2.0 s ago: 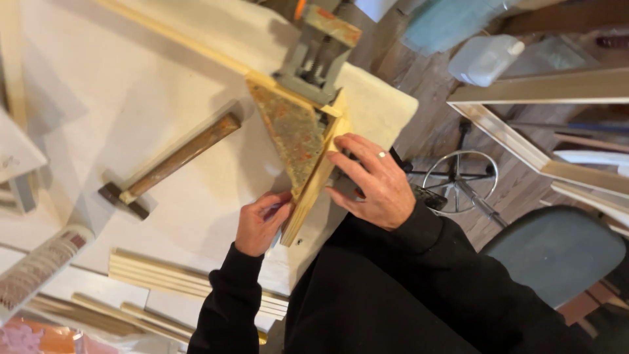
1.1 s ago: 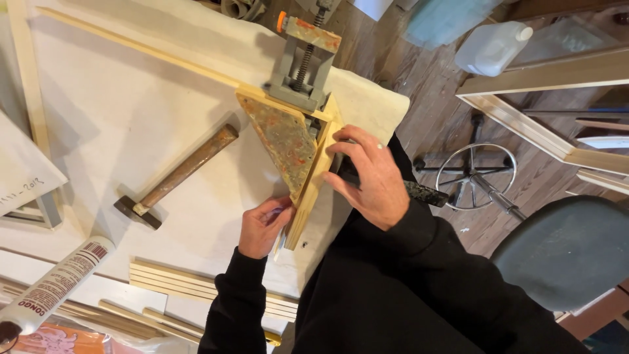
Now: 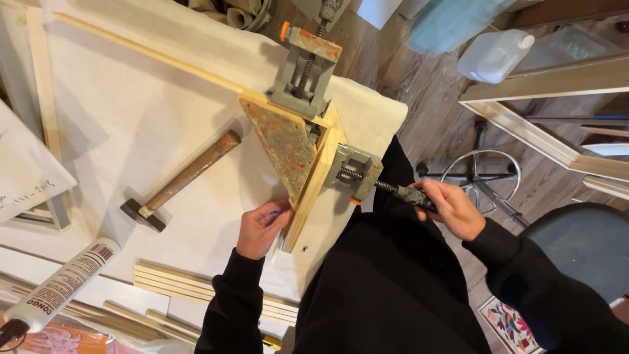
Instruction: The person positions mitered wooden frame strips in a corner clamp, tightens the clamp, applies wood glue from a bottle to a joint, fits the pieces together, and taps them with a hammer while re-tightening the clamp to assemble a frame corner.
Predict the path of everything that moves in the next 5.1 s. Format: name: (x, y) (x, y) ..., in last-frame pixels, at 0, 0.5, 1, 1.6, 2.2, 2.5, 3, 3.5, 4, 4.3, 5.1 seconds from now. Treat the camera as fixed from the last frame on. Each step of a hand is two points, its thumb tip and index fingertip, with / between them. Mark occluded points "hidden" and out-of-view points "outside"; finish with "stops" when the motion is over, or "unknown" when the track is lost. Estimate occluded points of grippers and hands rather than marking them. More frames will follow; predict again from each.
black clamp screw handle: (417, 198) (415, 200) (418, 201) (416, 201) (415, 199) (401, 199) (398, 195) (406, 188) (382, 219) (399, 198) (402, 189)
short thin wooden frame strip: (297, 195) (296, 194) (288, 204) (278, 218) stops
left hand: (287, 213)/(291, 201) (285, 212)/(289, 201) (339, 136)/(328, 93) (338, 145)/(332, 118) (271, 176)/(267, 191) (305, 177)/(296, 161) (308, 179)/(291, 157) (305, 182)/(288, 160) (332, 177)/(295, 154) (340, 164)/(299, 157) (405, 165)/(422, 185)
right hand: (423, 186)/(410, 201) (402, 208)/(408, 186) (403, 208)/(411, 189) (404, 212)/(412, 193) (400, 210)/(406, 187) (389, 200)/(401, 184) (383, 197)/(403, 190) (397, 201)/(418, 206) (375, 235)/(388, 221) (395, 220)/(396, 203) (331, 34)/(339, 4)

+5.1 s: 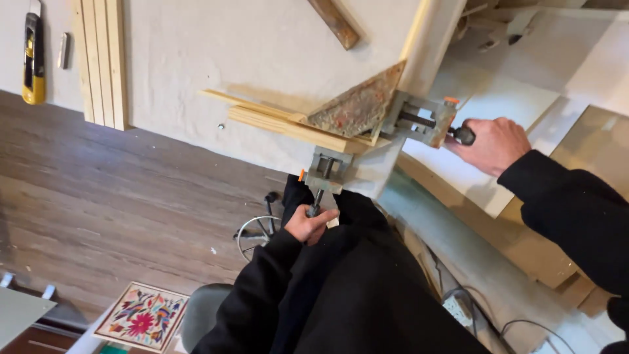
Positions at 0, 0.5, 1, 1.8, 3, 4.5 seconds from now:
black clamp screw handle: (312, 213) (316, 209) (292, 227) (292, 227) (292, 227) hidden
small stack of metal V-nails: (221, 126) (221, 126) (207, 134) (184, 217) (162, 233) hidden
left hand: (334, 212)/(318, 229) (330, 205)/(322, 211) (206, 137)/(202, 131) (159, 219)/(172, 219) (140, 245)/(150, 241) (210, 118)/(206, 119)
right hand: (447, 139)/(469, 143) (455, 144)/(466, 142) (415, 154)/(425, 134) (173, 228)/(164, 213) (151, 254)/(136, 242) (252, 210)/(252, 204)

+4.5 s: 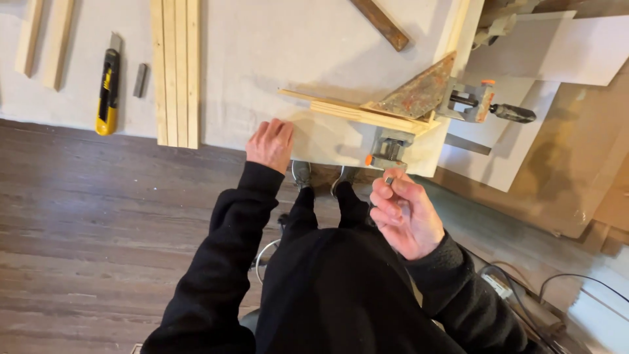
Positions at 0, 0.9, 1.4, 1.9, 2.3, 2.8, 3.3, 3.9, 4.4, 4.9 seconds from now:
wooden-handled hammer: (378, 21) (378, 21) (425, 26) (490, 32) (501, 164) (476, 174) (476, 172) (500, 175) (468, 164) (489, 157)
single metal V-nail: (389, 181) (446, 122) hidden hidden hidden hidden hidden hidden hidden hidden
left hand: (291, 134)/(287, 135) (445, 132)/(446, 125) (443, 131)/(442, 128) (436, 129)/(434, 129) (435, 129)/(434, 130) (433, 131)/(430, 129) (432, 132)/(429, 130) (425, 127)/(425, 119) (410, 129)/(418, 74) (408, 128)/(415, 73)
right hand: (399, 184)/(394, 181) (453, 126)/(450, 121) unknown

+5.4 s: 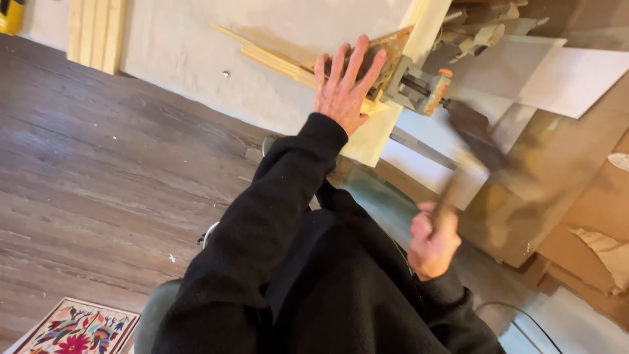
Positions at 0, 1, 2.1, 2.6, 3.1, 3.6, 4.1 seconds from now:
wooden-handled hammer: (458, 179) outside outside stops
black clamp screw handle: hidden (327, 187) (316, 184) (317, 196) (312, 209) (318, 203) (312, 207)
black clamp screw handle: hidden hidden (462, 124) (481, 136) (489, 141) (484, 134) (486, 136)
left hand: (366, 114)/(383, 48) (275, 182)/(272, 194) (334, 179)/(321, 196) (330, 198)/(311, 186) (303, 197)/(323, 217) (325, 208)/(314, 202) (302, 191)/(322, 202)
right hand: (421, 209)/(423, 199) outside (457, 124)/(467, 123) (500, 118)/(481, 140) (490, 141)/(508, 129) (505, 128)/(492, 142) (489, 140)/(498, 149)

